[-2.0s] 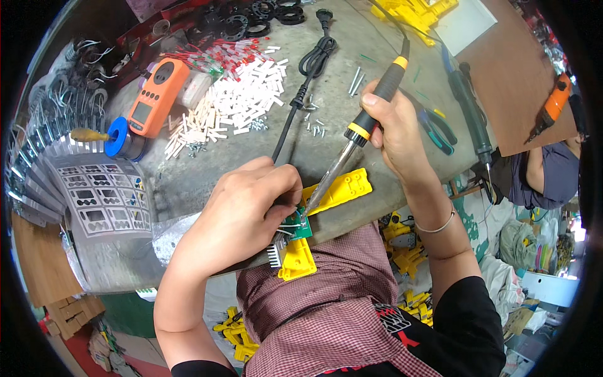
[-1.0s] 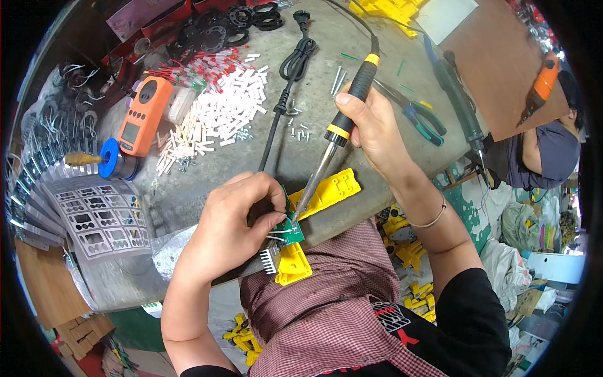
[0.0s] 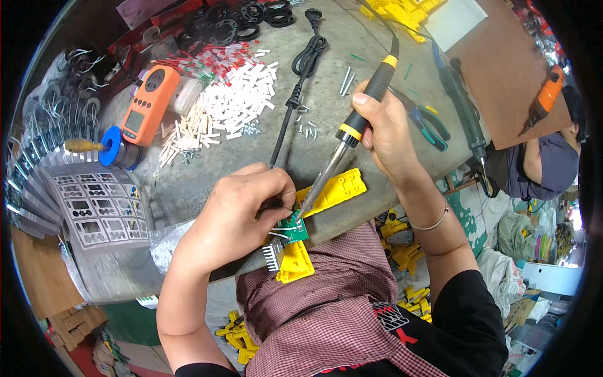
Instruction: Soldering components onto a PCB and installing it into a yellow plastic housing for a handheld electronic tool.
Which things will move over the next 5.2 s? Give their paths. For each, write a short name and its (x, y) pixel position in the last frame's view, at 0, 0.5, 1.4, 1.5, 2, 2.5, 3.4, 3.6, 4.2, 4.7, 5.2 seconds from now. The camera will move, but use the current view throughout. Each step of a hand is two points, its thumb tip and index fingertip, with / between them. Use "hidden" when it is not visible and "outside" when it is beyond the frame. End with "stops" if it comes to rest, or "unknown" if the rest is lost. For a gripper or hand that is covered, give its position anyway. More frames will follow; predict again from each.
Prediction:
black and yellow soldering iron: (356, 123) (364, 119) (173, 8) (163, 25) (155, 41) stops
yellow plastic tool housing: (323, 196) (323, 196) (323, 196) (323, 196) (323, 196) (323, 196) (323, 196) (294, 261) (268, 199) (275, 198) (269, 200)
green circuit board: (296, 228) (296, 227) (307, 227) (307, 228) (305, 232) (297, 229) (283, 209) (276, 219) (278, 231) (267, 235) (248, 225)
black power cord: (307, 61) (307, 61) (307, 61) (307, 61) (301, 55) (311, 59) (407, 122) stops
bubble-wrapped metal blade: (170, 245) (170, 245) (170, 245) (170, 245) (170, 245) (170, 245) (170, 245) (170, 245) (216, 230) (200, 237) (187, 243)
left hand: (282, 214)/(282, 204) (284, 213)/(285, 206) (294, 219)/(301, 206) (294, 219)/(301, 206) (287, 218)/(295, 205) (282, 219)/(292, 209) (280, 269)/(269, 245) (274, 279)/(253, 252) (252, 253)/(243, 237) (248, 231)/(243, 224) (236, 213)/(243, 201)
right hand: (355, 93)/(351, 101) (367, 87)/(361, 97) (166, 17)/(171, 3) (160, 35)/(162, 21) (316, 29)/(309, 23) (306, 39)/(313, 44) (357, 214)/(350, 171) (307, 265)/(285, 208) (294, 268)/(294, 232) (293, 270)/(298, 239) (287, 269)/(288, 241)

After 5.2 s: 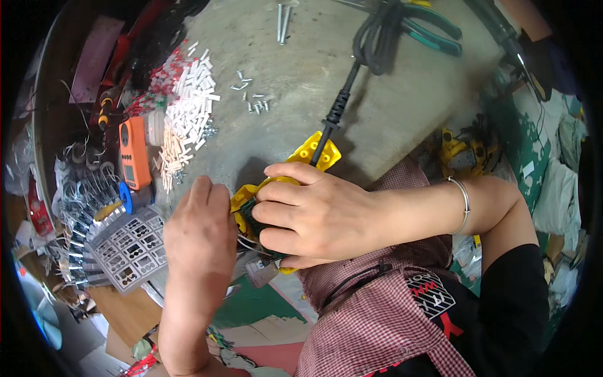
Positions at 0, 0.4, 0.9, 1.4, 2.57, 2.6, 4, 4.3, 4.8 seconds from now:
yellow plastic tool housing: (251, 193) (247, 192) (248, 197) (249, 193) (258, 197) (258, 197) (268, 198) stops
green circuit board: (253, 217) (252, 221) (262, 222) (260, 227) (277, 215) (276, 215) (285, 213) stops
bubble-wrapped metal blade: (213, 244) (207, 250) (208, 245) (214, 247) (217, 260) (217, 260) (198, 269) stops
dark green electric screwdriver: (490, 17) (490, 17) (490, 17) (490, 17) (490, 17) (490, 17) outside hidden (215, 279)
small silver screw: hidden hidden hidden hidden hidden hidden hidden (181, 195) (213, 232)
left hand: (224, 217)/(221, 207) (219, 206)/(207, 199) (256, 279)/(228, 259) (280, 281)/(254, 264) (252, 225)/(235, 194) (251, 226)/(234, 194) (182, 185)/(177, 186) (176, 198)/(174, 195) (212, 231)/(202, 230)
right hand: (288, 258)/(274, 235) (285, 260)/(270, 234) (295, 259)/(276, 223) (292, 256)/(271, 224) (302, 241)/(289, 225) (301, 241)/(288, 224) (472, 0)/outside unknown

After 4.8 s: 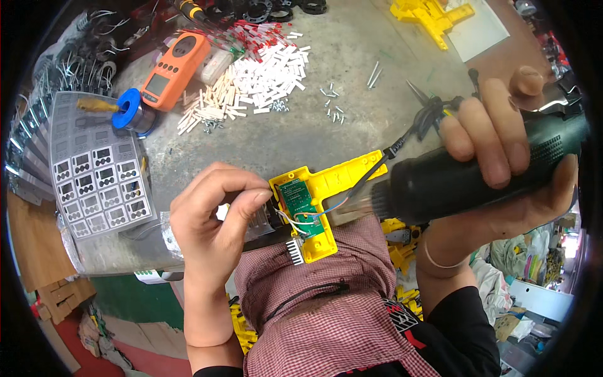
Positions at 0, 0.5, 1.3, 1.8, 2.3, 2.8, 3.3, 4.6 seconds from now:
bubble-wrapped metal blade: (177, 233) (177, 233) (177, 233) (177, 233) (182, 232) (184, 229) (186, 230) (194, 227)
dark green electric screwdriver: (476, 170) (467, 169) (450, 162) (451, 169) (461, 232) (449, 252) (436, 264) (438, 240)
small silver screw: (269, 191) (261, 199) (244, 205) (253, 204) hidden hidden hidden hidden
left hand: (263, 191)/(257, 185) (249, 197)/(258, 197) (239, 217)/(236, 193) (257, 214)/(242, 197) (267, 202)/(285, 150) (265, 202)/(284, 135) (271, 201)/(283, 140) (285, 201)/(290, 139)
right hand: (573, 174)/(521, 74) (568, 176)/(521, 68) (554, 177)/(515, 74) (554, 178)/(520, 75) (522, 285)/(510, 183) (452, 335)/(453, 217) (405, 334)/(414, 248) (279, 353)/(308, 226)

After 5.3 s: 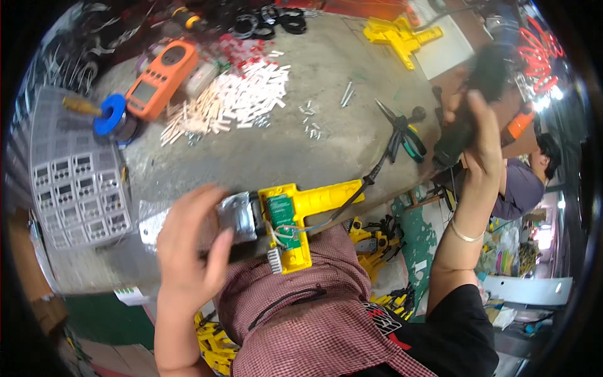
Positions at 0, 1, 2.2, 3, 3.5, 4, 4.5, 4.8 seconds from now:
yellow plastic tool housing: (306, 203) (243, 218) (204, 204) stops
black power cord: (397, 138) (358, 30) (227, 123) (194, 50) stops
bubble-wrapped metal blade: (221, 219) (189, 256) (165, 259) stops
dark green electric screwdriver: (468, 108) hidden (435, 124) stops
sheet of grey panel stickers: (79, 172) (79, 172) (77, 175) (76, 175) (74, 181) (71, 181) (68, 176) (67, 181)
grey control panel sticker: hidden hidden hidden (100, 176) (96, 173) (97, 173) (128, 151) (130, 191)
left hand: (223, 234)/(219, 193) (176, 251)/(169, 241) (88, 251)/(83, 235) (100, 197)/(85, 185) (95, 194)/(86, 182) (95, 193)/(86, 182) (88, 210)/(77, 201) (62, 275)/(43, 288)
right hand: (470, 91)/(455, 83) outside (123, 66)/(118, 56) (115, 181)/(120, 162) (114, 179)/(119, 167) (113, 180)/(118, 174) (139, 148)/(151, 148) (143, 173)/(152, 184)

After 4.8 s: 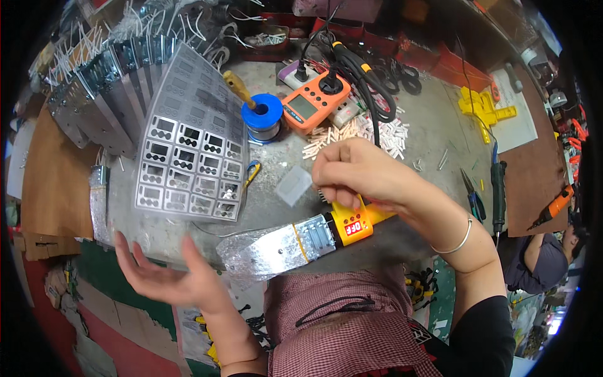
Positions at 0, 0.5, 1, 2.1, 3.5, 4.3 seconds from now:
yellow plastic tool housing: (358, 216) (358, 216) (358, 216) (358, 216) (353, 210) (342, 218)
bubble-wrapped metal blade: (277, 249) (277, 249) (277, 249) (277, 249) (276, 248) (290, 241)
grey control panel sticker: (294, 186) (337, 224) (353, 226) (351, 227) (357, 223) (346, 229)
left hand: (169, 233)/(130, 237) (334, 232)/(329, 222) (309, 245)/(313, 235) (334, 258)/(343, 240) (274, 297)/(289, 287) (229, 282)/(225, 271)
right hand: (315, 176)/(319, 187) (356, 227)/(358, 226) (365, 221)/(375, 228) (364, 224)/(372, 224) (363, 213)/(378, 203) (233, 278)/(229, 269)

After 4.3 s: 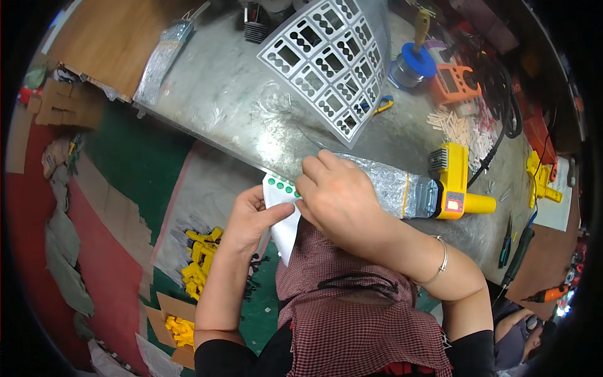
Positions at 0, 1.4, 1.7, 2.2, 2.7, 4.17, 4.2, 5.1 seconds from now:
yellow plastic tool housing: (455, 190) (445, 186) (428, 192) (428, 192) (434, 191) (441, 212) (440, 211) (425, 261)
green circuit board: hidden hidden hidden hidden hidden (437, 229) (435, 231) (434, 217)
black power cord: (504, 108) (504, 108) (504, 108) (504, 108) (472, 149) (509, 237) stops
bubble-wrapped metal blade: (394, 190) (397, 191) (374, 176) (371, 173) (404, 193) (429, 195) (428, 195) (423, 195)
grey control panel sticker: (454, 202) (442, 203) (422, 207) (422, 206) (428, 205) hidden hidden hidden
white strip of green dot stickers: (282, 203) (267, 189) stops
left hand: (291, 207)/(290, 193) (389, 225)/(398, 191) (398, 228)/(426, 193) (399, 222)/(430, 201) (391, 218)/(401, 172) (415, 264)/(431, 248) (415, 264)/(431, 248) (418, 263)/(426, 250)
right hand: (304, 204)/(309, 192) (457, 182)/(458, 177) (475, 203)/(477, 196) (509, 190)/(509, 180) (481, 85)/(482, 69) (444, 234)/(443, 223) (443, 232)/(441, 221) (433, 235)/(429, 223)

